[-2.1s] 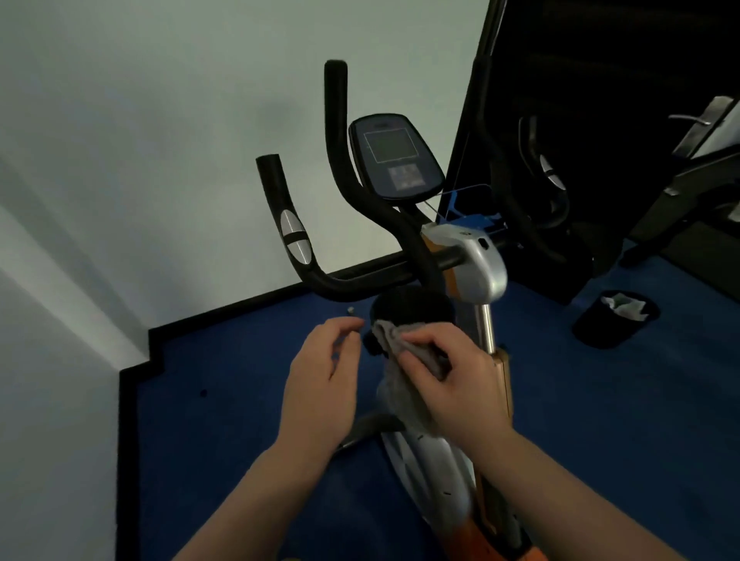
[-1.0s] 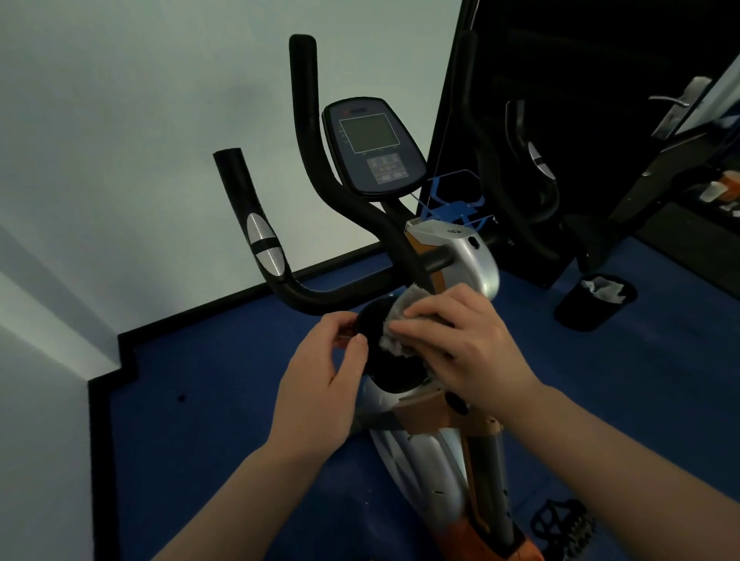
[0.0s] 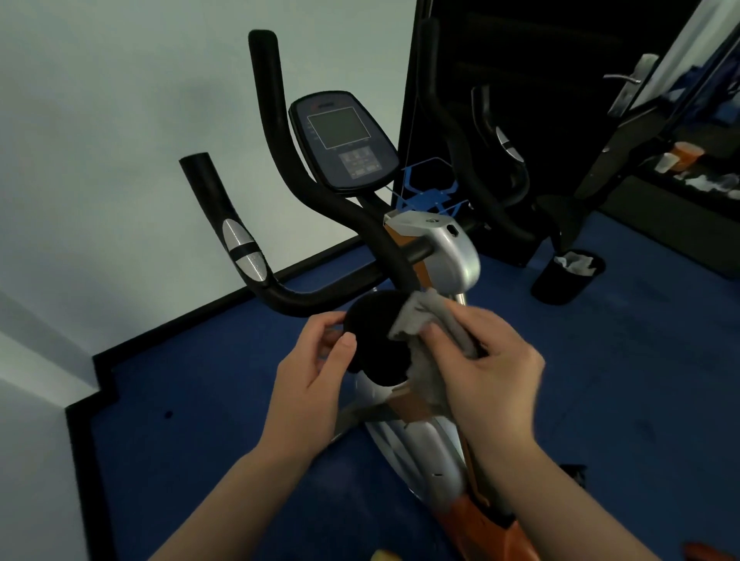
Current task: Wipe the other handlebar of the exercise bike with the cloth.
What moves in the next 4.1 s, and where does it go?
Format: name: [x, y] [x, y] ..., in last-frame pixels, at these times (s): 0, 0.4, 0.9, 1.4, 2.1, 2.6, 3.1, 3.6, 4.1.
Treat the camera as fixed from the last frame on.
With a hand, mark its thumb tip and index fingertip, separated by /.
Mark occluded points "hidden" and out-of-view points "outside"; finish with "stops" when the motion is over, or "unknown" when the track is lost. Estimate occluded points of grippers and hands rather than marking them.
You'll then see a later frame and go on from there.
gray cloth: [428, 335] [382, 351] [408, 340] [421, 264] [385, 243] [355, 212] [333, 193] [283, 130] [304, 138]
left hand: [351, 334]/[362, 317] [328, 322]/[360, 315] [364, 324]/[371, 305] [368, 291]/[367, 259] [366, 270]/[362, 261] [368, 261]/[367, 257] [222, 173]/[200, 139] [224, 177]/[206, 144] [218, 150]/[213, 140]
right hand: [424, 322]/[427, 297] [365, 316]/[361, 302] [412, 347]/[415, 324] [418, 264]/[429, 252] [378, 241]/[384, 229] [348, 206]/[349, 192] [323, 199]/[326, 180] [275, 120]/[275, 107] [286, 121]/[289, 108]

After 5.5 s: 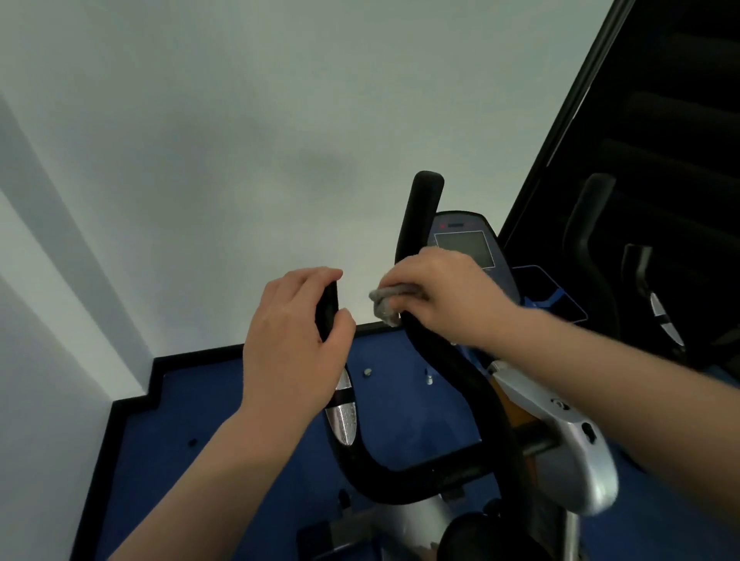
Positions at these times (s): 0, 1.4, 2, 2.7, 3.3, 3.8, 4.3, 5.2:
gray cloth: [391, 303] [561, 556] [604, 553] [545, 463] [463, 493] [413, 486] [405, 478] [332, 426]
left hand: [341, 307]/[342, 269] [513, 544]/[490, 469] [491, 489]/[486, 453] [482, 490]/[486, 461] [390, 467]/[403, 435] [364, 470]/[368, 432] [347, 438]/[357, 398] [303, 384]/[332, 360]
right hand: [389, 297]/[379, 293] [538, 550]/[528, 527] [587, 499]/[584, 475] [533, 446]/[525, 422] [474, 480]/[444, 467] [422, 488]/[401, 465] [406, 486]/[393, 466] [330, 399]/[342, 387]

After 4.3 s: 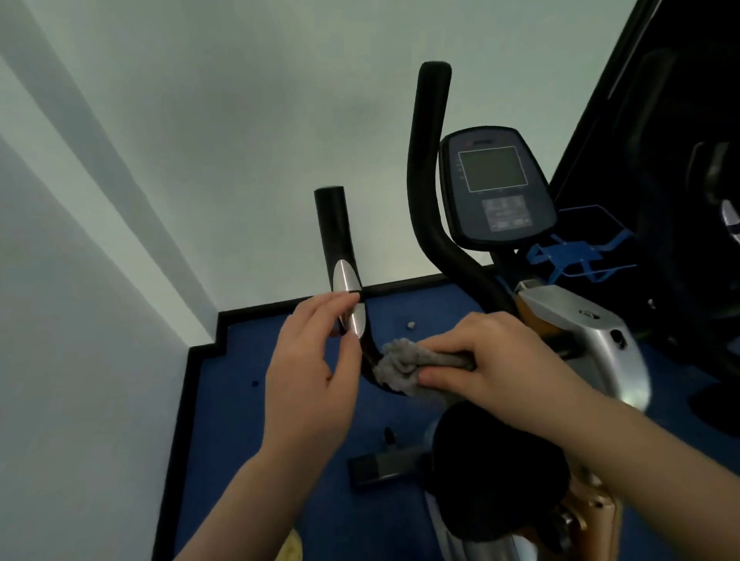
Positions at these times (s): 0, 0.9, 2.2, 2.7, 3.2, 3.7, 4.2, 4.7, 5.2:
gray cloth: [409, 368] [340, 322] [350, 265] [348, 232] [342, 214] [332, 237] [362, 338] [396, 385] [371, 377]
left hand: [353, 330]/[361, 295] [313, 285]/[338, 261] [308, 208]/[334, 180] [289, 207]/[314, 181] [284, 217]/[307, 185] [300, 222]/[310, 176] [346, 288]/[359, 234] [338, 310]/[343, 257] [334, 301]/[341, 249]
right hand: [409, 373]/[398, 358] [338, 298]/[351, 291] [339, 256]/[347, 287] [346, 201]/[345, 220] [336, 166]/[339, 200] [331, 224]/[340, 248] [342, 344]/[363, 312] [385, 389]/[399, 380] [360, 374]/[384, 360]

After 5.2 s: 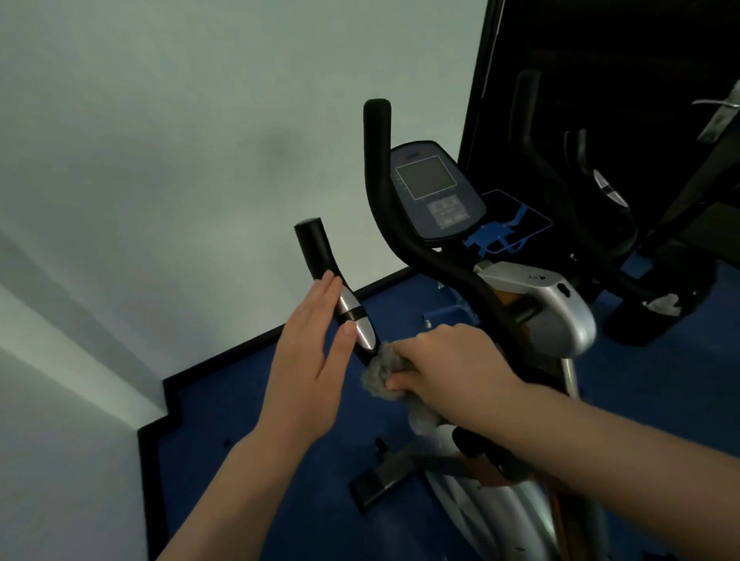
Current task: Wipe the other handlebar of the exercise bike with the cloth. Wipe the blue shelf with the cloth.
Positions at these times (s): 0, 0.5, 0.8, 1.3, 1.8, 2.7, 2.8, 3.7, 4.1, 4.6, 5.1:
gray cloth: [392, 379] [380, 373] [487, 501] hidden hidden hidden hidden outside outside outside [629, 167]
left hand: [350, 320]/[338, 273] [341, 355]/[356, 311] [434, 405]/[462, 371] unknown
right hand: [382, 379]/[397, 361] [370, 350]/[385, 345] [490, 471]/[504, 471] unknown

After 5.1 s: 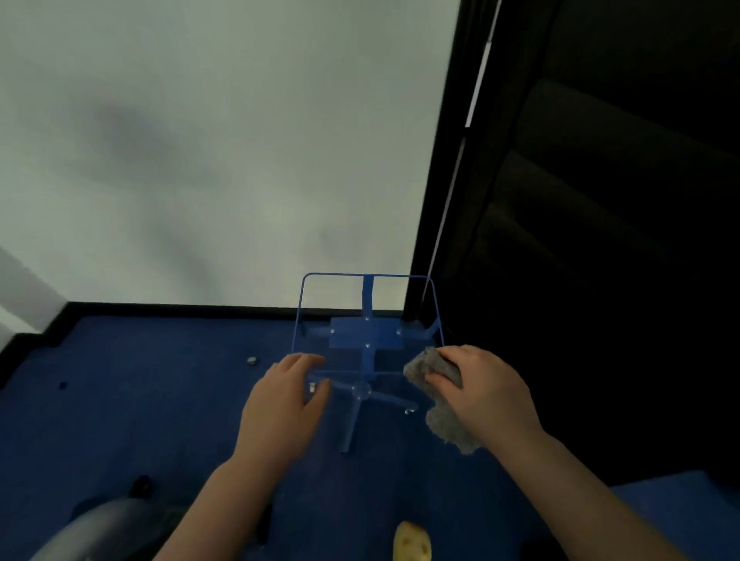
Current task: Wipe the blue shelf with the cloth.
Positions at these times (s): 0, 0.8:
gray cloth: [438, 393] [368, 331]
left hand: [326, 376]/[325, 356] [334, 322]/[336, 313]
right hand: [427, 366]/[431, 361] [368, 322]/[373, 318]

